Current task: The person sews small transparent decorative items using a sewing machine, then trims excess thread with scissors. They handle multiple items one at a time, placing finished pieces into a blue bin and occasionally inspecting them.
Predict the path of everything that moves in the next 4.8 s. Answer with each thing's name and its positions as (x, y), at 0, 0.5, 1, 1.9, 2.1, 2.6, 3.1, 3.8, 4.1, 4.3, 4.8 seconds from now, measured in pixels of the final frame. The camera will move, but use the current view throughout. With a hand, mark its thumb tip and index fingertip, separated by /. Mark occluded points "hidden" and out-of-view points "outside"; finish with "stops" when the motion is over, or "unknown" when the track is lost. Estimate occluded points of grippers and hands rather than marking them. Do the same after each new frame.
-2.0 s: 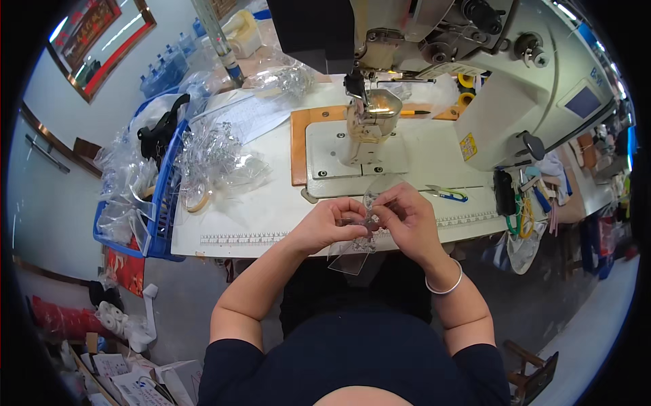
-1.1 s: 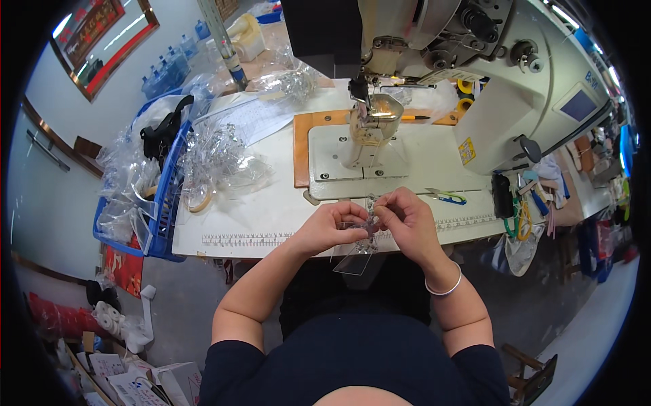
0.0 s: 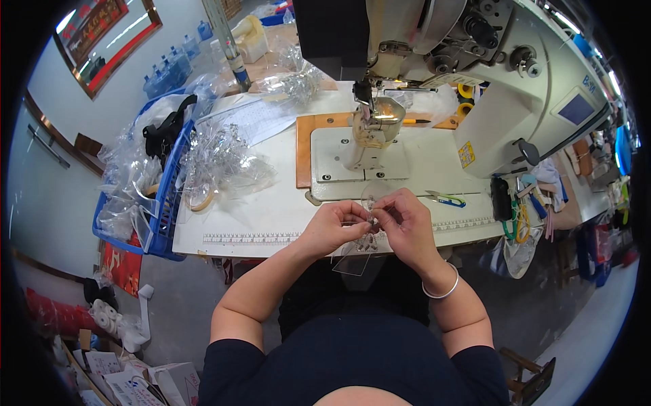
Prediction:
clear plastic strap piece with rhinestone ornament: (367, 231) (359, 215) (361, 214) (415, 191) (372, 157) (361, 145) (357, 130) (352, 125) stops
left hand: (369, 227)/(369, 220) (357, 208)/(354, 206) (360, 213)/(354, 211) (419, 192)/(409, 175) (374, 158)/(361, 144) (369, 138)/(365, 136) (357, 124)/(356, 126) (358, 114)/(359, 115) (351, 110)/(356, 106) (356, 109)/(365, 102) (357, 105)/(364, 102)
right hand: (376, 213)/(378, 208) (377, 217)/(386, 191) (369, 216)/(385, 199) (429, 187)/(432, 173) (388, 153)/(391, 140) (394, 140)/(386, 138) (385, 121)/(385, 122) (389, 112)/(389, 117) (389, 114)/(391, 118) (390, 116)/(393, 121) (389, 111)/(392, 117)

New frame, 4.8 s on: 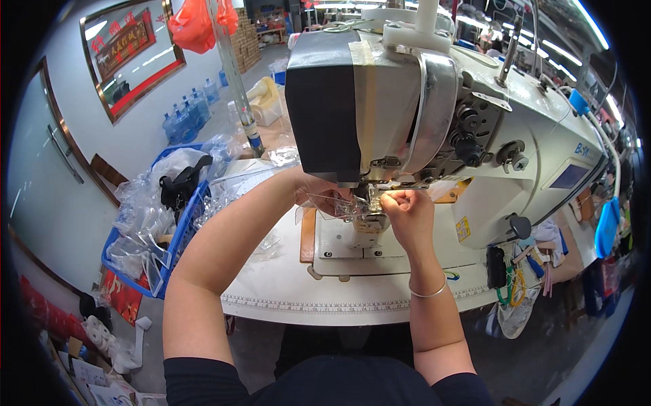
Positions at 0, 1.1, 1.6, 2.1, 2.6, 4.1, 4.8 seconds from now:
clear plastic strap piece with rhinestone ornament: (353, 208) (354, 207) (304, 181) (326, 256) (334, 290) (333, 318) (339, 315)
blue and green thread snips: (452, 275) (452, 275) (452, 275) (410, 273) (332, 292) (365, 334) (357, 324)
left hand: (358, 191)/(366, 185) (360, 183)/(364, 179) (309, 166)/(310, 161) (324, 269)/(309, 235) (330, 302)/(319, 261) (332, 315)/(339, 316) (332, 314)/(347, 326)
right hand: (387, 197)/(390, 202) (386, 198)/(390, 199) (416, 220)/(422, 213) (420, 270)/(417, 260) (348, 289)/(357, 273) (360, 323)/(353, 314) (361, 319)/(361, 308)

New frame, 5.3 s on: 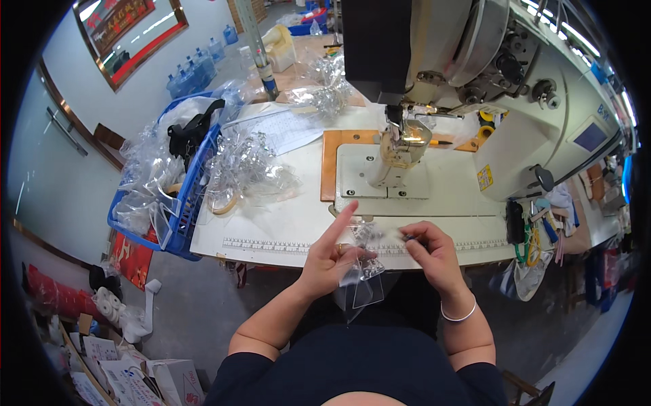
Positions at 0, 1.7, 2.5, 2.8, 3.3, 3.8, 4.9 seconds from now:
clear plastic strap piece with rhinestone ornament: (366, 254) (382, 223) (387, 226) (393, 241) (391, 241) (389, 244) (380, 240)
blue and green thread snips: (407, 238) (418, 213) (440, 215) (432, 220) (433, 229) (431, 226) (419, 234)
left hand: (355, 246)/(364, 223) (374, 241)/(367, 231) (380, 236)/(375, 236) (384, 256)/(382, 253) (382, 255)/(376, 252) (374, 274)/(383, 248) (371, 251)/(370, 249)
right hand: (402, 245)/(401, 233) (401, 222)/(404, 216) (413, 224)/(427, 199) (406, 227)/(409, 218) (408, 229)/(418, 221) (412, 222)/(414, 226) (392, 236)/(398, 230)

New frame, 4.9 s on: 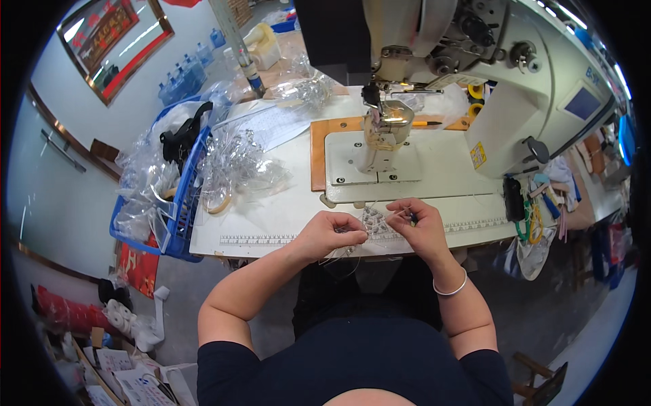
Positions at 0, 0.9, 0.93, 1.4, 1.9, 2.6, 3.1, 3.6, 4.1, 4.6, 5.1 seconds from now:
clear plastic strap piece with rhinestone ornament: (372, 225) (387, 209) (387, 209) (382, 143) (377, 130) (374, 133) (384, 183) (385, 214) (382, 216) (376, 223) (382, 188)
blue and green thread snips: (411, 216) (410, 206) (412, 202) (409, 149) (414, 150) (438, 144) (445, 175) stops
left hand: (364, 237)/(364, 236) (385, 216)/(388, 207) (385, 213)/(388, 205) (371, 133)/(368, 132) (371, 116)/(370, 113) (364, 124)/(361, 122) (376, 193)/(371, 183) (375, 227)/(378, 214) (379, 229)/(381, 212) (381, 215)/(380, 215) (388, 190)/(385, 189)
right hand: (384, 221)/(391, 215) (392, 213)/(388, 209) (393, 209)/(390, 204) (390, 137)/(390, 139) (400, 127)/(402, 136) (414, 131)/(429, 128) (441, 174)/(453, 165) (396, 225)/(396, 201) (388, 221)/(390, 219) (391, 211)/(388, 210) (401, 187)/(401, 173)

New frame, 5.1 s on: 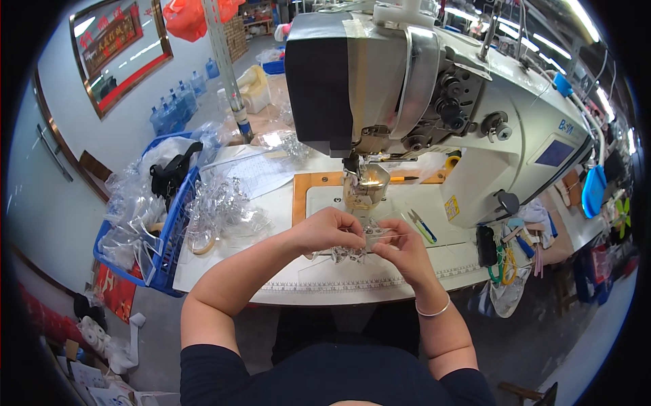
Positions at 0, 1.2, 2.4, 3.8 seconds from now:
clear plastic strap piece with rhinestone ornament: (358, 244) (363, 261) (357, 264) (372, 253)
left hand: (363, 246)/(360, 245) (355, 279)/(361, 264) (347, 280)/(351, 248) (364, 265)/(361, 245)
right hand: (375, 243)/(376, 229) (379, 245)/(380, 244) (379, 252)/(380, 238) (374, 255)/(373, 246)

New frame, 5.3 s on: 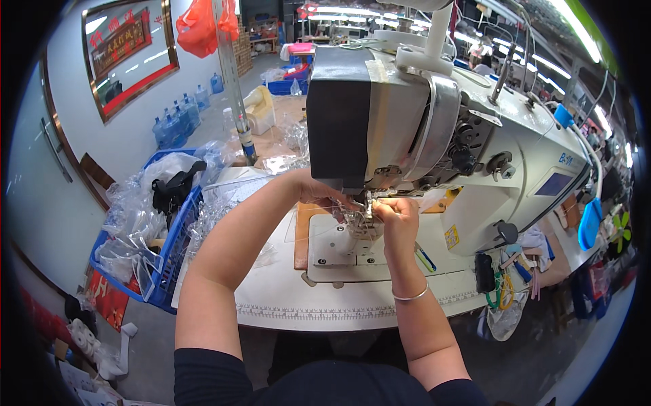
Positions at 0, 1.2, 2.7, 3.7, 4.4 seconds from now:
clear plastic strap piece with rhinestone ornament: (357, 218) (358, 219) (312, 252) (335, 301) (324, 298)
blue and green thread snips: (424, 258) (424, 258) (362, 271) (361, 269) (378, 300)
left hand: (361, 207)/(364, 198) (351, 210)/(355, 197) (316, 264)/(308, 245) (334, 315)/(339, 299) (311, 298)/(330, 283)
right hand: (376, 205)/(378, 205) (377, 203)/(379, 205) (359, 273)/(361, 261) (340, 278)/(350, 251) (356, 298)/(353, 279)

